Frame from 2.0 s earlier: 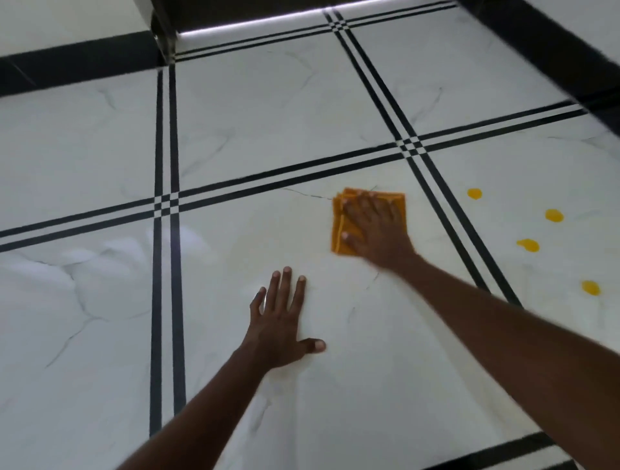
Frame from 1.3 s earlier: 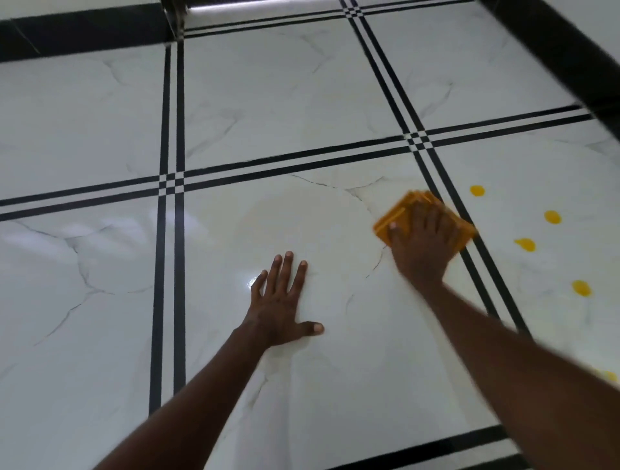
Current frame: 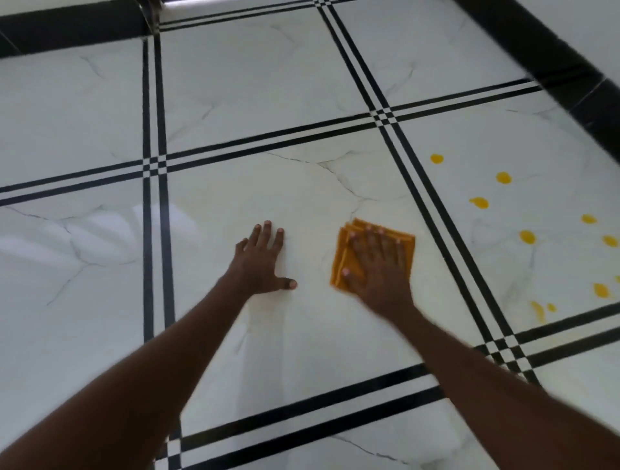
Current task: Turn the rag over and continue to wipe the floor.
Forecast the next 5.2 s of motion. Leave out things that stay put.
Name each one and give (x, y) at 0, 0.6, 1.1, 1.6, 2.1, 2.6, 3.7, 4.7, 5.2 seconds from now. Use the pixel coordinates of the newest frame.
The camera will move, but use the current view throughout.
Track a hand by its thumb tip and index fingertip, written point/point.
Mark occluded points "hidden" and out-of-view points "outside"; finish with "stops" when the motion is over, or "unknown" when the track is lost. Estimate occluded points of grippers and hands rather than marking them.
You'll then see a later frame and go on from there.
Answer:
orange rag: (373, 259) (430, 278) (433, 276) (544, 251) (488, 313) (507, 274) (498, 200) outside (557, 338)
left hand: (296, 281)/(279, 226) (325, 307)/(314, 244) (327, 306)/(316, 242) (351, 251)/(335, 232) (384, 290)/(386, 230) (382, 302)/(389, 234) (391, 250)/(392, 193) (411, 244)/(412, 182) (419, 243)/(401, 189)
right hand: (348, 268)/(360, 236) (457, 244)/(460, 215) (431, 264)/(446, 255) (508, 251)/(504, 231) (446, 308)/(467, 275) (470, 263)/(498, 243) (458, 199)/(475, 179) (584, 297)/outside (509, 324)/(543, 305)

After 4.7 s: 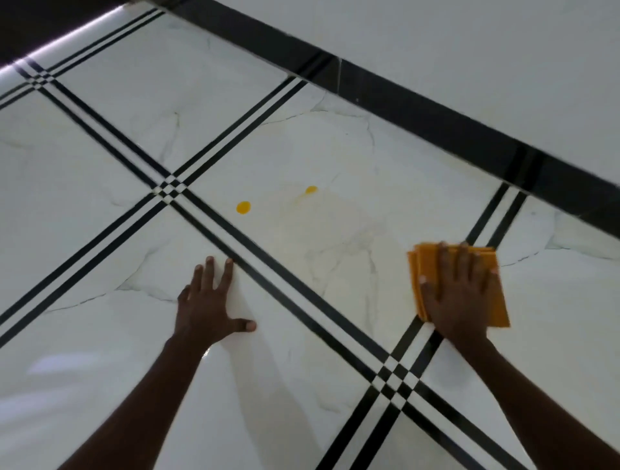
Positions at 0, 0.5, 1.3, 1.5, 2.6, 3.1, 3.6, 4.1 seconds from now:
orange rag: (458, 285) (418, 347) (426, 247) (302, 221) (338, 197) (406, 247) (353, 274) (293, 242)
left hand: (259, 321)/(226, 253) (254, 333)/(219, 266) (240, 336)/(202, 270) (230, 328)/(192, 259) (219, 323)/(180, 257) (220, 323)/(180, 256) (253, 311)/(216, 242) (251, 330)/(211, 261)
right hand: (427, 275)/(450, 245) (383, 346)/(401, 306) (392, 235)/(418, 216) (274, 224)/(289, 195) (304, 192)/(327, 172) (372, 243)/(387, 218) (324, 283)/(327, 246) (261, 252)/(270, 215)

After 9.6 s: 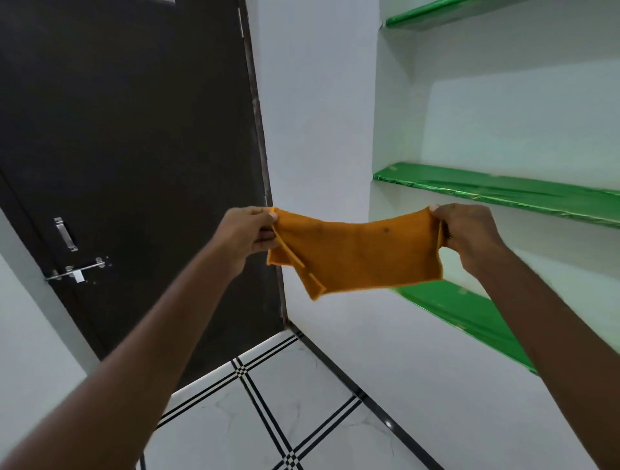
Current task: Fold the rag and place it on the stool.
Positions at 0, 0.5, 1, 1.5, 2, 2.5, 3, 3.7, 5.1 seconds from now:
orange rag: (356, 253) (365, 235) (366, 223) (373, 210) (388, 198) (402, 250) (432, 285) (465, 411) hidden
left hand: (273, 215)/(277, 216) (294, 192)/(293, 190) (295, 180)/(290, 183) (291, 172)/(285, 168) (283, 166)/(279, 161) (384, 207)/(376, 208) (453, 236)/(440, 233) (431, 321)/(433, 318) unknown
right hand: (433, 209)/(436, 210) (443, 191)/(442, 188) (448, 180)/(461, 173) (458, 168)/(470, 163) (494, 151)/(494, 150) (431, 207)/(431, 210) (481, 211)/(451, 237) (595, 389)/(483, 375) unknown

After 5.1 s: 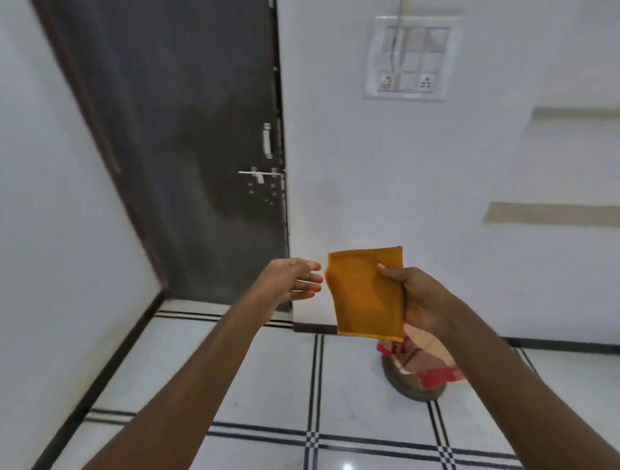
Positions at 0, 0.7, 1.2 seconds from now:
orange rag: (366, 293) (452, 264) (452, 297)
left hand: (313, 263)/(318, 269) (424, 241)/(425, 247) (428, 282)/(428, 286)
right hand: (374, 267)/(372, 272) (457, 248)/(457, 255) (450, 286)/(450, 291)

